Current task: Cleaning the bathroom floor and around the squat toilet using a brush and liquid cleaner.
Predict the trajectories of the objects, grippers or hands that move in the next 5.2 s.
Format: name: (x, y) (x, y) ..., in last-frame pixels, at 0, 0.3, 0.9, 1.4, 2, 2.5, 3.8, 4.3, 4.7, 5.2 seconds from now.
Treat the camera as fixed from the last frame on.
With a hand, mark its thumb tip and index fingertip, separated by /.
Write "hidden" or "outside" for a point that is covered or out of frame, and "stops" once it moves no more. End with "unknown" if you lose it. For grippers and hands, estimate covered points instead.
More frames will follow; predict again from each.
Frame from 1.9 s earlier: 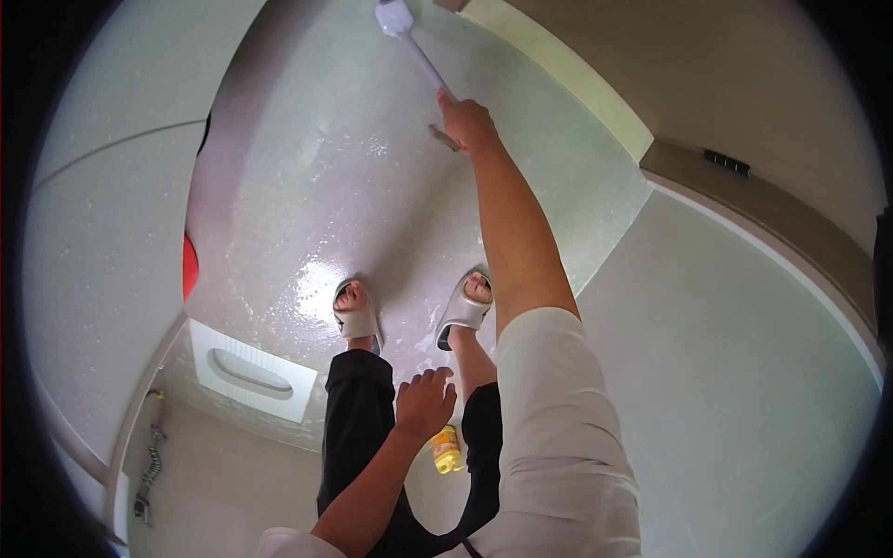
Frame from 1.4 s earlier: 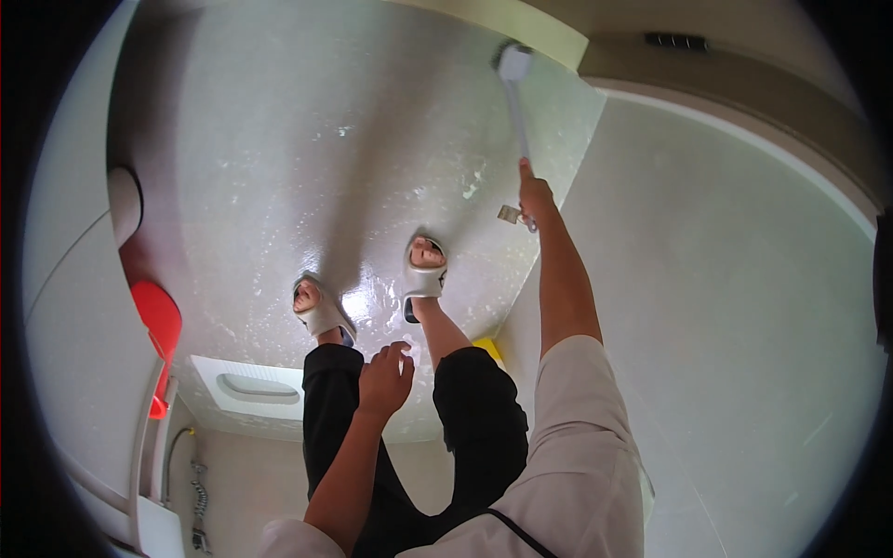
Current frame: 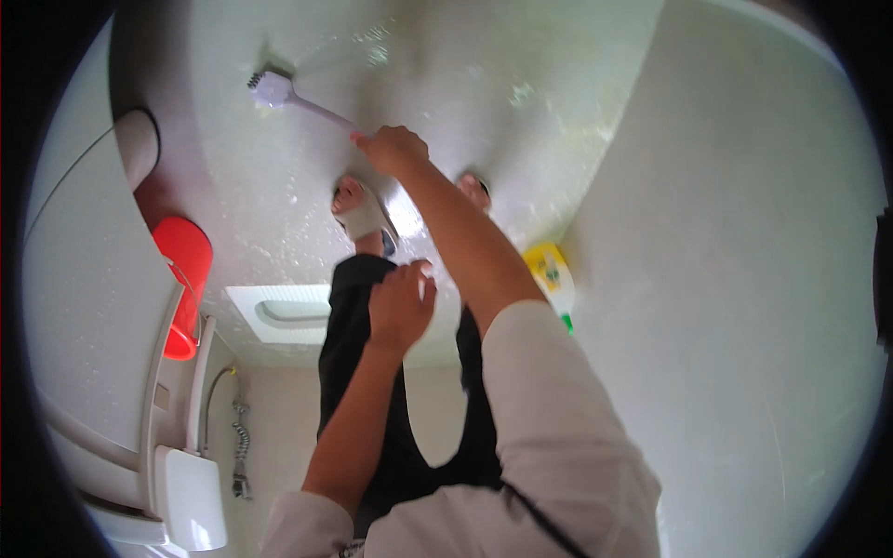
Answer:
long-handled lavender scrub brush: (318, 110) (542, 93) (428, 116) (472, 149) (473, 159) (431, 183) (456, 236) (406, 254) (462, 281) (378, 289)
left hand: (429, 280)/(424, 267) (443, 278)/(440, 264) (460, 308)/(456, 299) (454, 332)/(448, 314) (442, 318)/(443, 311) (390, 323)/(398, 322) (455, 342)/(459, 341) (418, 369)/(415, 366) stops
right hand: (364, 134)/(393, 147) (532, 152)/(545, 130) (450, 171)/(456, 161) (486, 189)/(487, 189) (475, 214)/(485, 198) (404, 240)/(419, 225) (445, 266)/(455, 265) (403, 288)/(412, 292) (467, 305)/(470, 311) (392, 311)/(408, 321)

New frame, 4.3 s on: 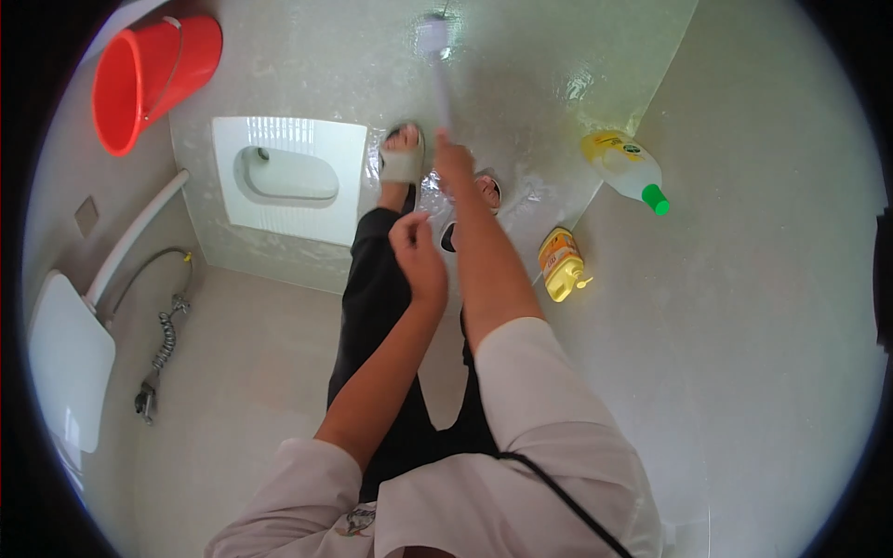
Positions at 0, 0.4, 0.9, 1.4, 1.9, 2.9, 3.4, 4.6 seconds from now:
long-handled lavender scrub brush: (441, 98) (504, 158) (391, 139) (445, 84) (290, 154) (485, 26) (308, 144) (518, 248)
left hand: (418, 226)/(415, 221) (429, 262)/(429, 259) (421, 251)/(420, 247) (392, 236)/(395, 232) (367, 208)/(373, 203) (340, 182)/(341, 179) (317, 218)/(314, 216) (434, 252)/(441, 254)
right hand: (425, 139)/(432, 163) (504, 191)/(504, 212) (399, 173)/(416, 204) (458, 107)/(475, 148) (308, 155)/(347, 157) (477, 63)/(501, 87) (333, 166)/(360, 172) (515, 283)/(510, 296)

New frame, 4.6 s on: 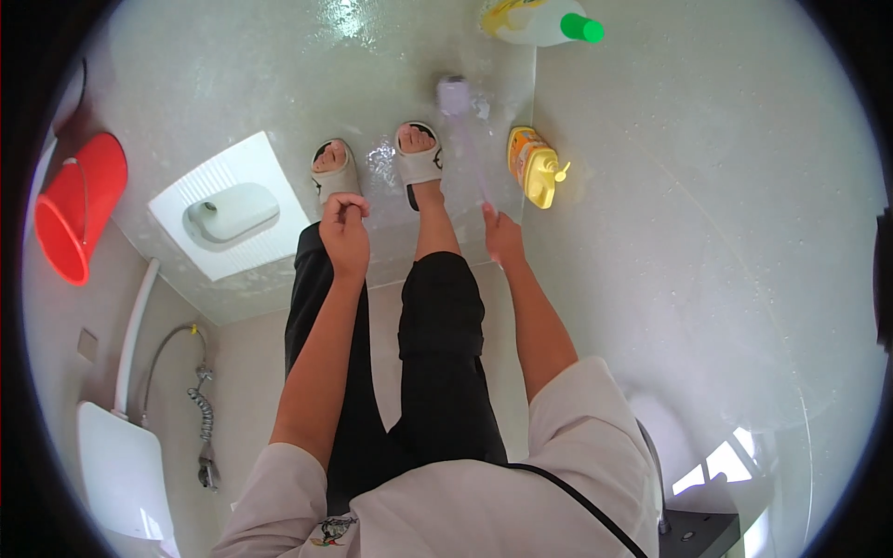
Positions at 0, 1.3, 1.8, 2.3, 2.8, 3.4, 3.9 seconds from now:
long-handled lavender scrub brush: (474, 162) (438, 117) (433, 98) (280, 127) (328, 40) outside outside
left hand: (354, 206)/(360, 205) (334, 195)/(334, 191) (343, 170)/(345, 166) (261, 200)/(255, 196) (266, 157)/(263, 150) (355, 269)/(341, 255) (294, 247)/(258, 187)
right hand: (485, 203)/(491, 220) (445, 175)/(458, 175) (426, 163)/(444, 176) (312, 152)/(354, 145) (346, 73)/(375, 71) outside outside

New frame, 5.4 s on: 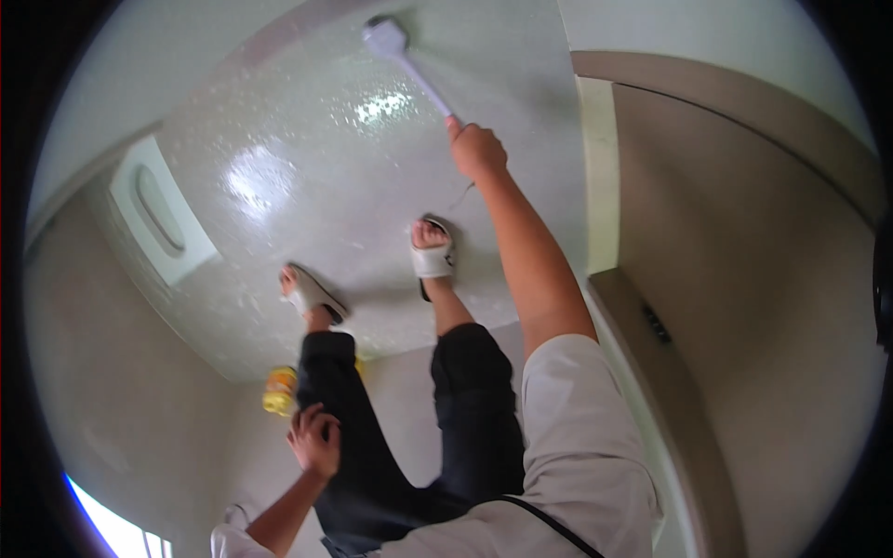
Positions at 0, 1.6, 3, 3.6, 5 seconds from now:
long-handled lavender scrub brush: (430, 92) (432, 34) outside outside (293, 237)
left hand: (332, 431)/(333, 427) (340, 233)/(335, 228) (307, 215)/(309, 213) (301, 225)/(303, 224) (299, 224)/(290, 217)
right hand: (454, 119)/(470, 141) (464, 63)/(495, 87) outside/(534, 18) (512, 22)/(529, 50) (317, 211)/(316, 204)

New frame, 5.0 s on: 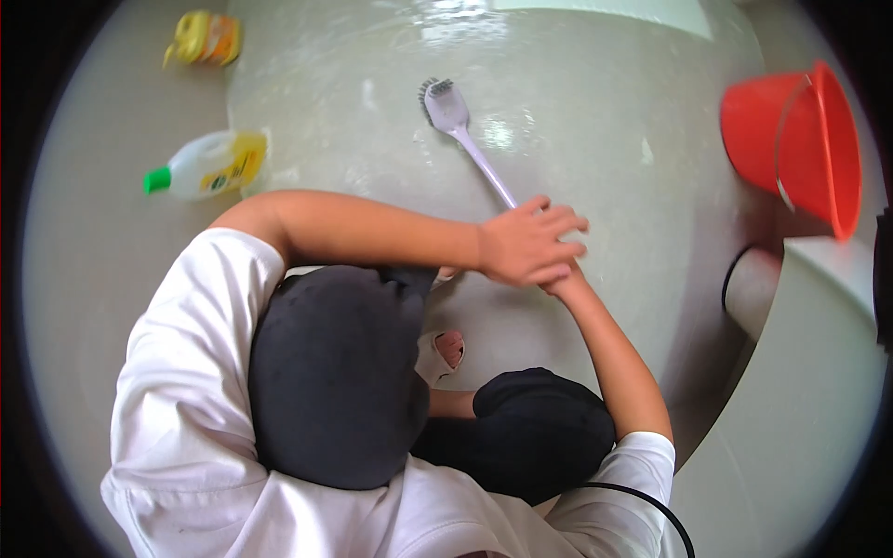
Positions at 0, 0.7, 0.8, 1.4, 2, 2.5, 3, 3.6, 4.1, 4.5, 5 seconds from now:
long-handled lavender scrub brush: (486, 167) (341, 187) (325, 165) (316, 208) (539, 91) (664, 144) (506, 456) (492, 449) (478, 462) (407, 447) (438, 454)
left hand: (558, 270)/(570, 256) (396, 194)/(400, 200) (368, 159)/(374, 163) (341, 192)/(353, 200) (592, 133)/(578, 138) (658, 192)/(658, 185) (521, 403)/(525, 408) (483, 411)/(484, 418) (486, 393)/(485, 401) (493, 384)/(491, 390) (510, 394)/(507, 401)
right hand: (527, 241)/(529, 228) (415, 201)/(428, 231) (383, 169)/(399, 196) (356, 198)/(392, 215) (615, 155)/(615, 192) (640, 208)/(635, 211) (471, 467)/(451, 463) (448, 472)/(432, 465) (445, 476)/(431, 475) (374, 453)/(358, 450) (411, 460)/(392, 457)

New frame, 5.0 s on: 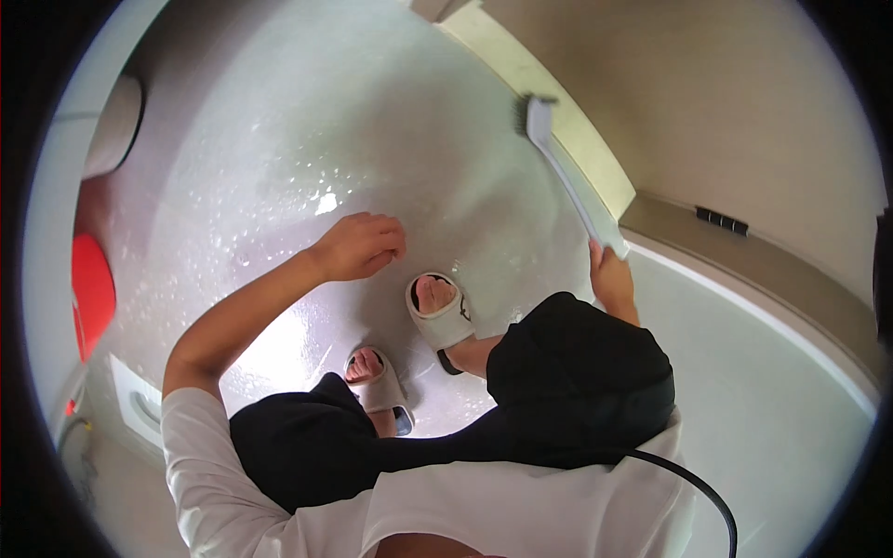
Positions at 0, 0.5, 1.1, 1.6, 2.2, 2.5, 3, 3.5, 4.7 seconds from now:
long-handled lavender scrub brush: (572, 193) (496, 101) outside outside (452, 14) (252, 61) (307, 25) (360, 45) (198, 336)
left hand: (384, 250)/(392, 252) (360, 244)/(364, 242) (314, 254)/(319, 255) (294, 285)/(297, 284) (247, 323)/(249, 319) (258, 291)/(257, 286) (295, 286)/(286, 265) (318, 288)/(322, 282) (197, 310)/(201, 317)
right hand: (589, 241)/(601, 255) (530, 149)/(555, 161) outside outside (491, 42)/(529, 50) (288, 78)/(327, 70) (331, 55)/(369, 50) (388, 88)/(426, 90) (203, 336)/(216, 332)

